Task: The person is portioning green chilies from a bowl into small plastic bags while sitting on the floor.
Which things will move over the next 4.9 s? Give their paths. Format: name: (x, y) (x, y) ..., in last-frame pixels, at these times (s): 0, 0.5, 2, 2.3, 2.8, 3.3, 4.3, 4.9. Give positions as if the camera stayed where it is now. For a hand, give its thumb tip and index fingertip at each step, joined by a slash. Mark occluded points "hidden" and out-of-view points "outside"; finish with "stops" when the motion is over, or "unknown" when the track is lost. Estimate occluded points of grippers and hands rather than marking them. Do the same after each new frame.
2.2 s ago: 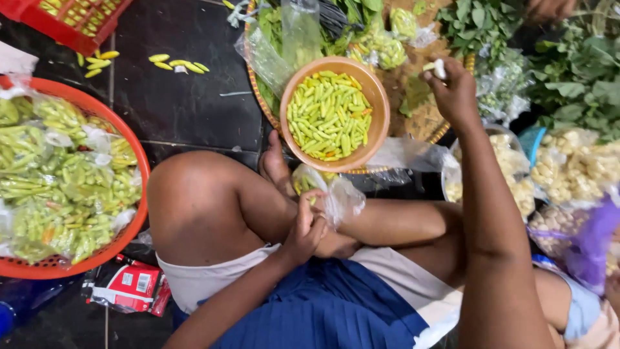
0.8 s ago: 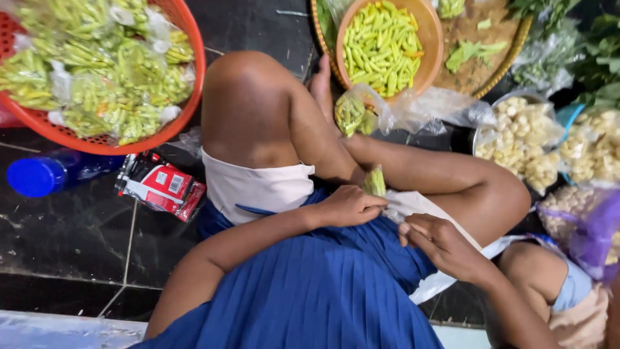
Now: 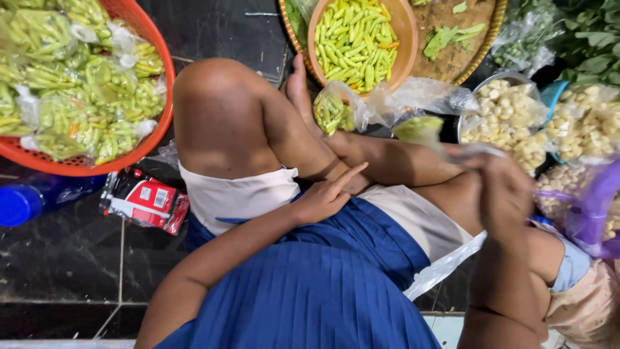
small plastic bag of green chilies: (418, 131) (364, 107) (364, 107) (364, 107) (364, 107) (364, 107) (364, 107) hidden
small plastic bag of green chilies: outside outside (357, 169) (354, 180) (359, 181) (424, 80) (386, 81) (386, 81)
small plastic bag of green chilies: outside outside outside outside outside outside outside (456, 36)
left hand: (343, 197)/(363, 164) (341, 189)/(350, 184) (347, 184)/(348, 200) (337, 184)/(344, 196) (335, 187)/(335, 197) (329, 173)/(346, 178) (330, 163)/(341, 169) (323, 157)/(334, 157)
right hand: (493, 162)/(466, 168) outside (369, 175)/(374, 168) (415, 170)/(436, 137) (363, 195)/(357, 174) (434, 125)/(437, 104) outside (500, 47)/(498, 39)

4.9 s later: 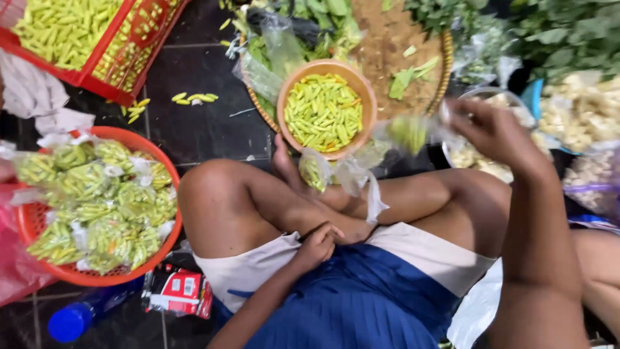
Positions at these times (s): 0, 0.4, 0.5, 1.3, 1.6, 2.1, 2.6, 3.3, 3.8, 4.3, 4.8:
small plastic bag of green chilies: (407, 133) (351, 267) (352, 264) (344, 287) (328, 259) (338, 200) (346, 202) stops
small plastic bag of green and orange chilies: (349, 37) (349, 37) (349, 37) (349, 37) (349, 37) (349, 37) (356, 66) (456, 163) (352, 261) (335, 289) (345, 259)
left hand: (332, 242)/(341, 240) (326, 260)/(342, 249) (326, 260)/(337, 243) (338, 264)/(353, 253) (322, 266)/(333, 235) (319, 266)/(327, 234) (329, 266)/(340, 254) (323, 257)/(332, 243) (323, 278)/(334, 255) (323, 274)/(329, 271) (314, 271)/(321, 250)
right hand: (451, 129)/(448, 122) (352, 258)/(354, 247) (346, 255)/(351, 249) (382, 266)/(377, 258) (391, 250)/(388, 245) (387, 119)/(394, 115) (351, 72)/(364, 49) (477, 156)/(475, 150) (352, 254)/(348, 249) (347, 282)/(339, 255) (354, 253)/(357, 239)

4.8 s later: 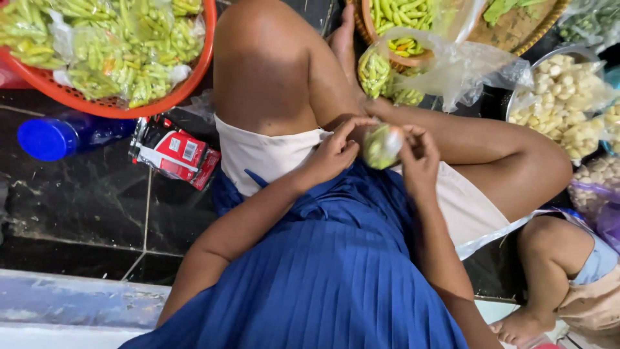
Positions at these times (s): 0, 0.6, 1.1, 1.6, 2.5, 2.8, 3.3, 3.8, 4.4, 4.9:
small plastic bag of green and orange chilies: (381, 145) (373, 122) (363, 128) (365, 146) (403, 93) stops
knotted plastic bag of green chilies: hidden hidden hidden hidden hidden hidden outside outside (365, 166) (370, 187)
left hand: (354, 143)/(373, 120) (352, 148)/(364, 107) (362, 150)/(373, 130) (362, 158)/(373, 150) (349, 160)/(359, 123) (350, 158)/(368, 140) (356, 154)/(369, 151) (351, 151)/(363, 148) (352, 146)/(361, 134) (347, 145)/(362, 139)
right hand: (394, 141)/(401, 128) (367, 138)/(378, 105) (365, 141)/(367, 135) (462, 121)/(463, 126) (488, 59)/(490, 26) outside outside outside (373, 169)/(383, 154) (375, 174)/(386, 170)

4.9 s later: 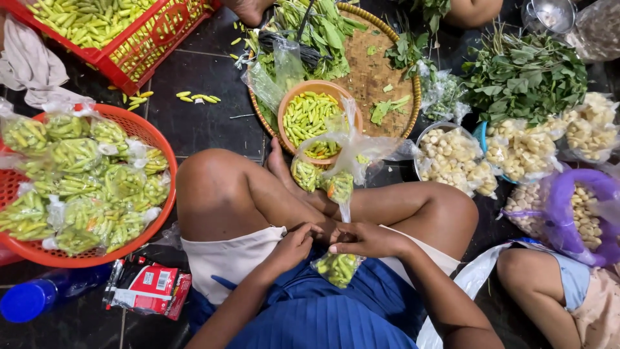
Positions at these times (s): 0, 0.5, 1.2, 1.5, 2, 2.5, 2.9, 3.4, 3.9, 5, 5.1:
knotted plastic bag of green chilies: (338, 268) (323, 259) (318, 244) (318, 251) (332, 257) (322, 254) (322, 241) (310, 239) (305, 225) hidden hidden
left hand: (310, 239)/(321, 231) (313, 236)/(319, 224) (310, 232)/(316, 227) (304, 235)/(315, 230) (317, 244)/(326, 236) (306, 248)/(315, 233) (299, 240)/(306, 213) (312, 242)/(311, 244) (312, 232)/(317, 221) (309, 242)/(318, 232) (318, 244)/(326, 236)
right hand: (333, 252)/(342, 247) (329, 235)/(330, 238) (337, 229)/(335, 237) (351, 226)/(346, 236) (381, 211)/(375, 228) (347, 245)/(348, 260) (363, 235)/(363, 256) (314, 235)/(319, 253) (335, 243)/(338, 263) (136, 244)/(127, 231) (116, 232)/(99, 222)

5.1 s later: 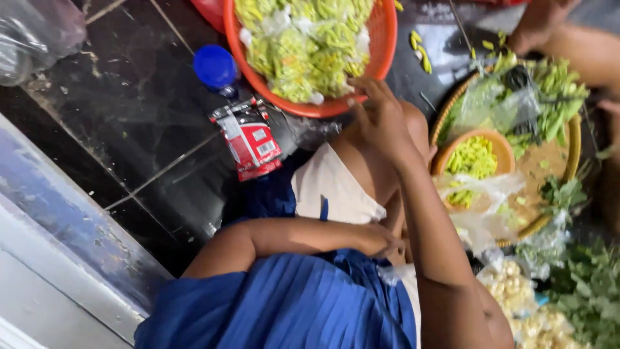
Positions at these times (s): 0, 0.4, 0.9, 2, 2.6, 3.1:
small plastic bag of green chilies: hidden (323, 63) (447, 209) (420, 285) (427, 282) (427, 283)
left hand: (389, 252)/(398, 253) (387, 243)/(397, 240) (394, 252)/(393, 250) (413, 265)/(403, 264) (399, 251)/(398, 257) (427, 271)/(414, 276)
right hand: (350, 104)/(349, 84) (316, 67)/(309, 44) (489, 233)/(485, 223) (449, 287)/(451, 283) (471, 310)/(512, 298) (415, 288)/(425, 267)

